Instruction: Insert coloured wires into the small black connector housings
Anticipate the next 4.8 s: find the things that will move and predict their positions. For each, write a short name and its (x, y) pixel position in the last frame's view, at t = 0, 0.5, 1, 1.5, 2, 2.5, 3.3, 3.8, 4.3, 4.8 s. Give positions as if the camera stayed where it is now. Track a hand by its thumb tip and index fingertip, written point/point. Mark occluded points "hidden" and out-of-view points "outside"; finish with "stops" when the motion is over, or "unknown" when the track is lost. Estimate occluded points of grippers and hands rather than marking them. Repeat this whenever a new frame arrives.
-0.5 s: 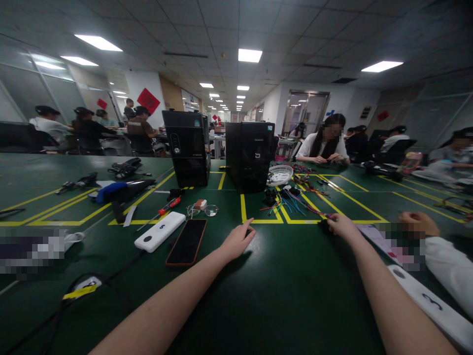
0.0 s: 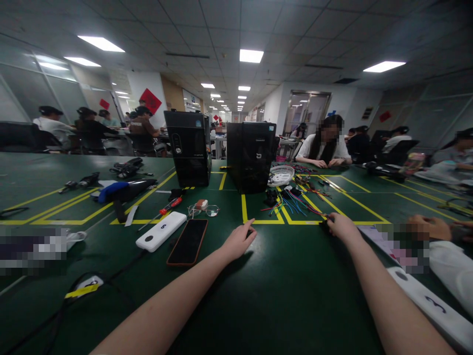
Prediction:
black connector housing with coloured wires: (326, 225) (326, 222) (329, 227) (329, 226) (329, 226) (329, 227) (329, 226) (314, 225) (255, 240) (254, 238)
right hand: (328, 221)/(326, 219) (326, 220)/(325, 222) (342, 217)/(342, 219) (340, 221)/(336, 218) (338, 224)/(331, 221) (345, 220)/(341, 218) (343, 226)/(334, 224) (325, 225)/(318, 225) (262, 243)/(252, 241) (264, 242)/(252, 242)

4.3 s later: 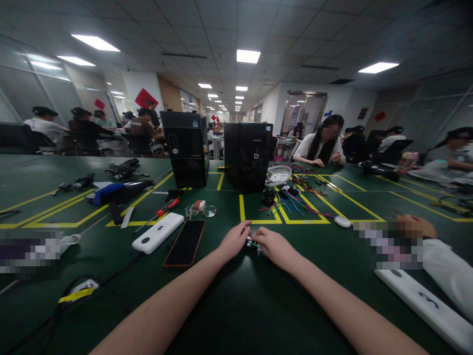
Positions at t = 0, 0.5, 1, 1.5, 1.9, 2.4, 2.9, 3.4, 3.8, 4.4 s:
black connector housing with coloured wires: (252, 240) (251, 238) (251, 240) (252, 241) (251, 240) (251, 240) (250, 240) (247, 232) stops
right hand: (259, 243)/(249, 241) (261, 242)/(249, 242) (261, 241)/(248, 240) (262, 240)/(249, 239) (261, 241)/(249, 239) (262, 240)/(248, 239) (262, 242)/(249, 234) (253, 236)/(248, 229) (250, 231)/(246, 231) (255, 230)/(251, 227)

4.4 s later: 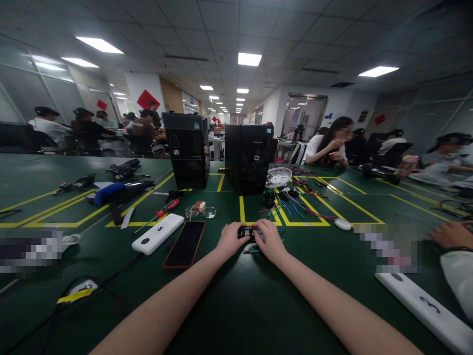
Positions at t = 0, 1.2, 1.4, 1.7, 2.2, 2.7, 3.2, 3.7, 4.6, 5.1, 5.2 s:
black connector housing with coloured wires: (247, 233) (250, 236) (250, 237) (250, 237) (250, 237) (248, 233) (247, 230) (248, 231) (295, 230) (323, 232) (323, 232)
left hand: (248, 237)/(246, 227) (253, 244)/(254, 231) (253, 244)/(254, 232) (253, 245)/(255, 234) (253, 245)/(255, 233) (249, 238)/(249, 228) (243, 234)/(244, 220) (244, 233)/(245, 222) (249, 238)/(252, 224) stops
right hand: (255, 232)/(251, 229) (258, 232)/(253, 229) (256, 235)/(255, 234) (258, 233)/(256, 234) (258, 233)/(257, 233) (256, 232)/(253, 231) (256, 256)/(253, 250) (260, 249)/(258, 245) (295, 231)/(302, 232) (332, 216)/(333, 218) (329, 219)/(329, 217)

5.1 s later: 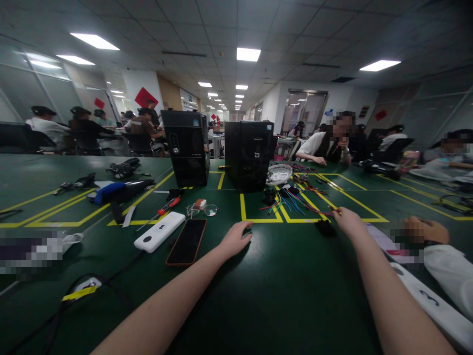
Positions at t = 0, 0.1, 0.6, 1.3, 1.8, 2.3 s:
right hand: (333, 212)/(335, 214) (330, 215)/(330, 213) (327, 219)/(324, 218) (326, 222)/(322, 220) (326, 221)/(322, 219) (325, 223)/(321, 223)

